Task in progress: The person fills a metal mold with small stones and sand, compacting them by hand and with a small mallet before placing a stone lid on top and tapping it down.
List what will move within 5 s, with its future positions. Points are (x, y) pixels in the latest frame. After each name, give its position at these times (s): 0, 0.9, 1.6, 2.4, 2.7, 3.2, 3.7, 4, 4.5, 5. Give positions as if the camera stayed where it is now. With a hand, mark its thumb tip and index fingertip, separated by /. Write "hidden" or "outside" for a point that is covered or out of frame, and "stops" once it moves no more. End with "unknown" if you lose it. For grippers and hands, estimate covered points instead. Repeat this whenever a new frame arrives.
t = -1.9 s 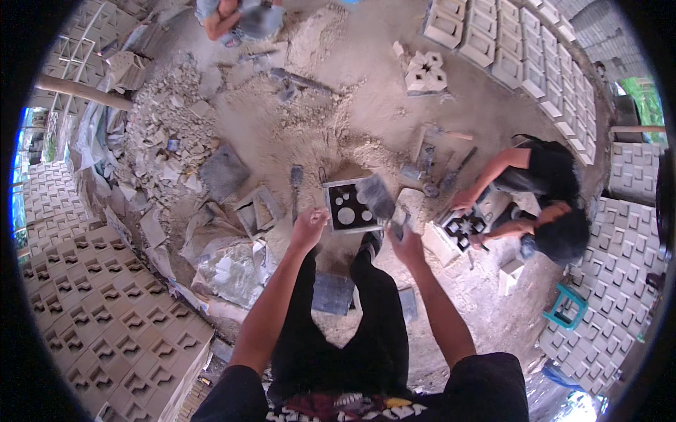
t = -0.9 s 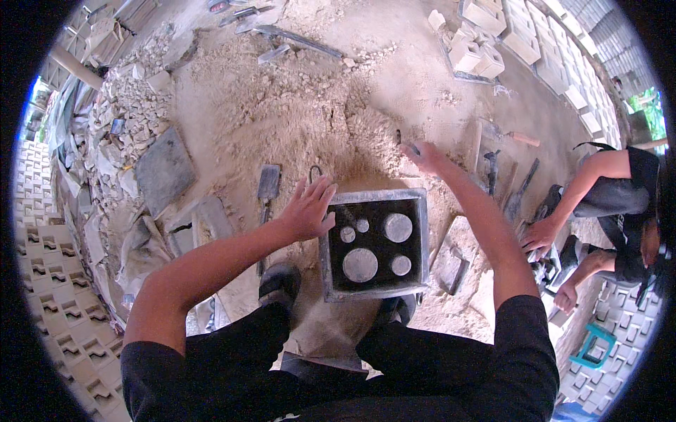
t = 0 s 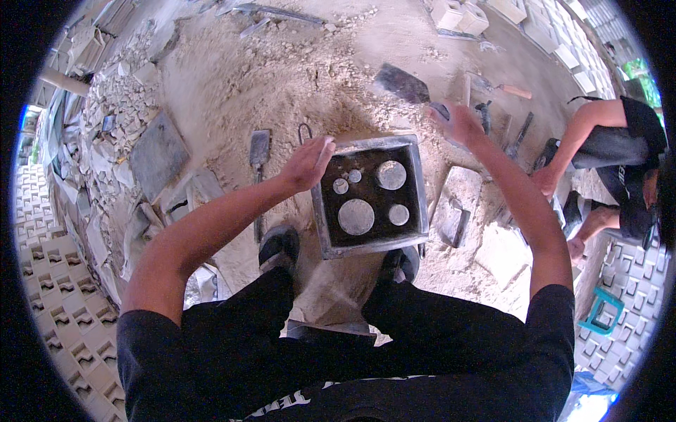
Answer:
metal hand trowel: (410, 89) (379, 88) (407, 103) (353, 98) (364, 86) (351, 119) (388, 102) (425, 158) (440, 174) (438, 161)
left hand: (331, 148)/(331, 141) (330, 148)/(328, 136) (334, 158)/(332, 138) (375, 218)/(397, 196) (360, 167)/(367, 133) (323, 137)/(315, 105) (325, 91)/(309, 61) (393, 111)/(393, 103) (405, 185)/(406, 147) (371, 240)/(392, 211)
right hand: (427, 115)/(439, 110) (389, 99)/(403, 111) (426, 133)/(440, 134) (366, 108)/(381, 114) (378, 99)/(394, 104) (347, 120)/(365, 120) (388, 111)/(406, 119) (431, 179)/(443, 189) (442, 215)/(454, 207) (442, 203)/(451, 197)

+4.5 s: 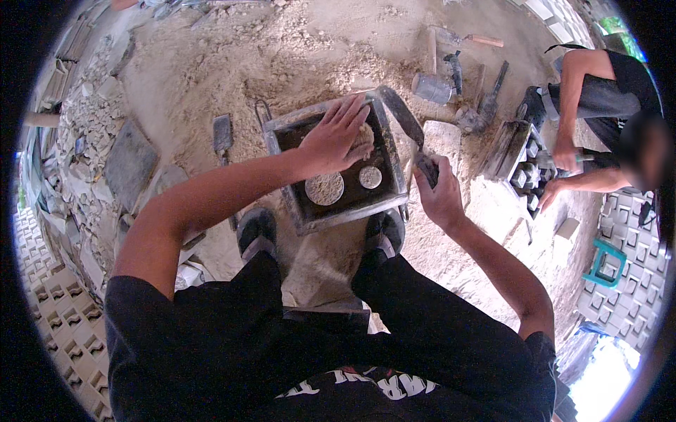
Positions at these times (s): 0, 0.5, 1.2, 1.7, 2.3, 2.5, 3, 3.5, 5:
metal hand trowel: (409, 127) (405, 113) (395, 97) (362, 52) (316, 59) (332, 70) stops
left hand: (371, 144)/(367, 104) (345, 209)/(363, 174) (330, 221)/(357, 196) (293, 123)/(291, 92) (266, 103)/(265, 100) (267, 100)/(260, 98) (281, 48)/(269, 40) (324, 142)/(318, 129) (305, 115)/(299, 113)
right hand: (418, 171)/(430, 161) (415, 158)/(426, 151) (409, 140)/(419, 136) (385, 82)/(398, 81) (341, 70)/(354, 66) (354, 67)/(361, 56) (363, 57)/(375, 44) (364, 140)/(374, 136) (351, 169)/(360, 170)

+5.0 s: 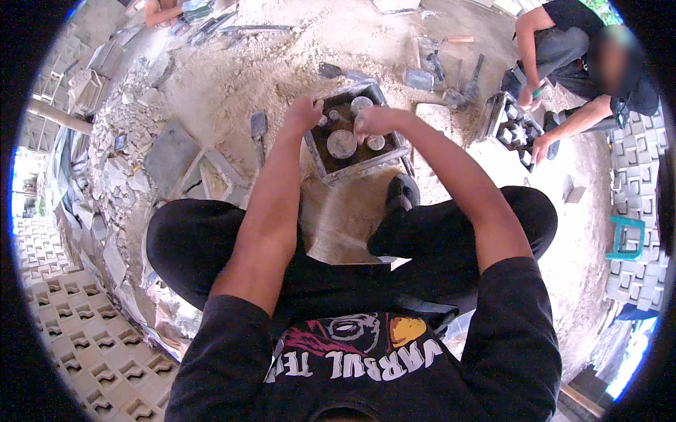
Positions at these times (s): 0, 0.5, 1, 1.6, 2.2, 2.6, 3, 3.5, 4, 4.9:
left hand: (324, 101)/(319, 103) (322, 104)/(316, 104) (314, 116)/(313, 112) (336, 109)/(331, 109) (324, 118)/(330, 113) (337, 133)/(338, 127) (340, 131)/(337, 129) (327, 122)/(325, 120) (325, 124)/(323, 120) (280, 130)/(278, 129)
right hand: (361, 135)/(368, 139) (360, 163)/(372, 160) (335, 170)/(332, 165) (340, 89)/(346, 107) (322, 99)/(331, 101) (334, 86)/(349, 96) (344, 92)/(360, 100) (342, 116)/(345, 113) (337, 111)/(338, 111) (306, 107)/(304, 105)

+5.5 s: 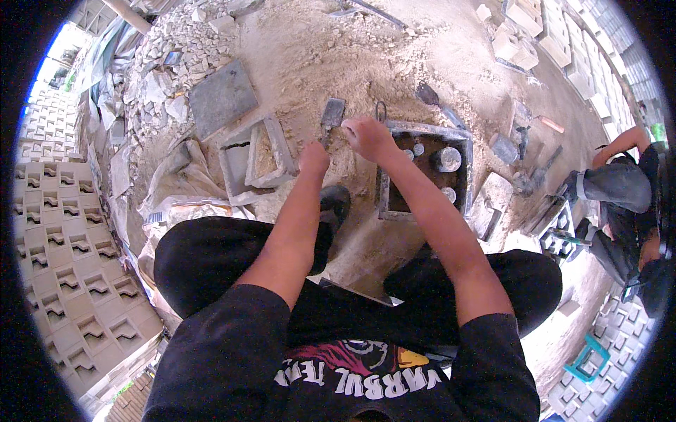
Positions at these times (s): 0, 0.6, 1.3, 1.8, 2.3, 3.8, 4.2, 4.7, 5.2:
flat-headed metal tamper: (327, 131) (337, 135) (336, 126) (446, 73) (490, 138) (485, 93) (489, 97) (505, 109) (496, 104)
left hand: (322, 153)/(319, 147) (330, 145)/(326, 144) (346, 114)/(341, 125) (424, 33)/(432, 47) (424, 80)/(428, 92) (425, 151)/(404, 122) (421, 148)/(404, 123) (421, 149)/(405, 123) (412, 140)/(401, 121)
right hand: (346, 131)/(348, 128) (368, 139)/(369, 133) (369, 128)/(364, 113) (421, 70)/(420, 33) (525, 88)/(508, 95) (441, 99)/(440, 98) (447, 109)/(442, 114) (476, 107)/(471, 110) (462, 110)/(457, 117)

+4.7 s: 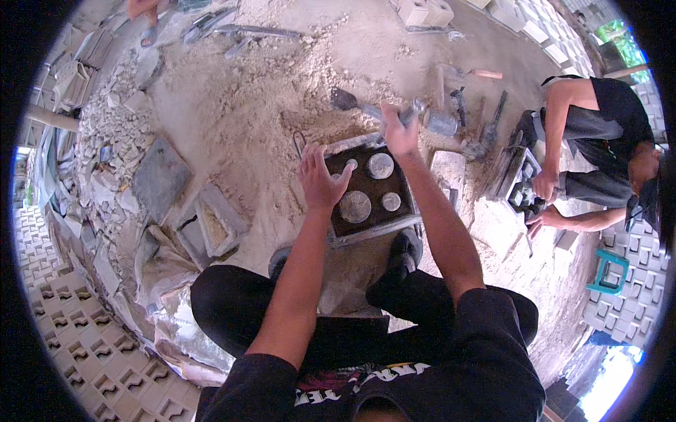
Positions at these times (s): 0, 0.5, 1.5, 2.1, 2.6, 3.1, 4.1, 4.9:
flat-headed metal tamper: (404, 120) (389, 127) (410, 138) (407, 143) (389, 147) (370, 133) (347, 138) (347, 158)
left hand: (350, 166)/(325, 147) (338, 161)/(320, 148) (352, 166)/(326, 146) (329, 163)/(319, 148) (325, 161)/(306, 146) (352, 165)/(310, 143) (307, 161)/(304, 146) (311, 159)/(308, 147)
right hand: (388, 106)/(384, 111) (373, 117)/(370, 127) (397, 118)/(395, 127) (392, 122)/(391, 134) (376, 124)/(374, 136) (357, 108)/(357, 127) (330, 113)/(330, 132) (344, 122)/(345, 146)

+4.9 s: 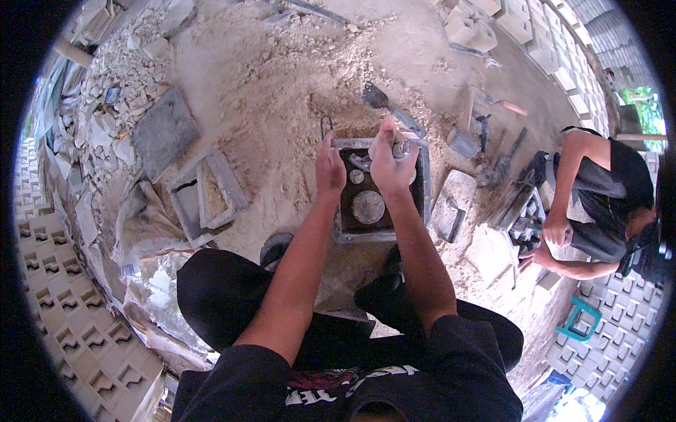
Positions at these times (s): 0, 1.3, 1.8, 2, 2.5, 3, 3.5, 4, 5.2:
flat-headed metal tamper: (382, 156) (393, 164) (400, 178) (407, 184) (397, 161) (394, 133) (418, 141) (410, 136) (454, 177)
left hand: (332, 147)/(330, 134) (325, 147)/(320, 147) (332, 138)/(320, 143) (365, 149)/(327, 126) (377, 162)/(343, 124) (378, 166)/(343, 125) (377, 165)/(346, 128) (375, 165)/(344, 127) (373, 154)/(351, 124)
right hand: (388, 118)/(382, 143) (412, 135)/(400, 156) (419, 151)/(409, 162) (431, 158)/(418, 167) (419, 126)/(405, 140) (390, 120)/(380, 114) (415, 121)/(407, 135) (398, 120)/(396, 122) (479, 147)/(458, 167)

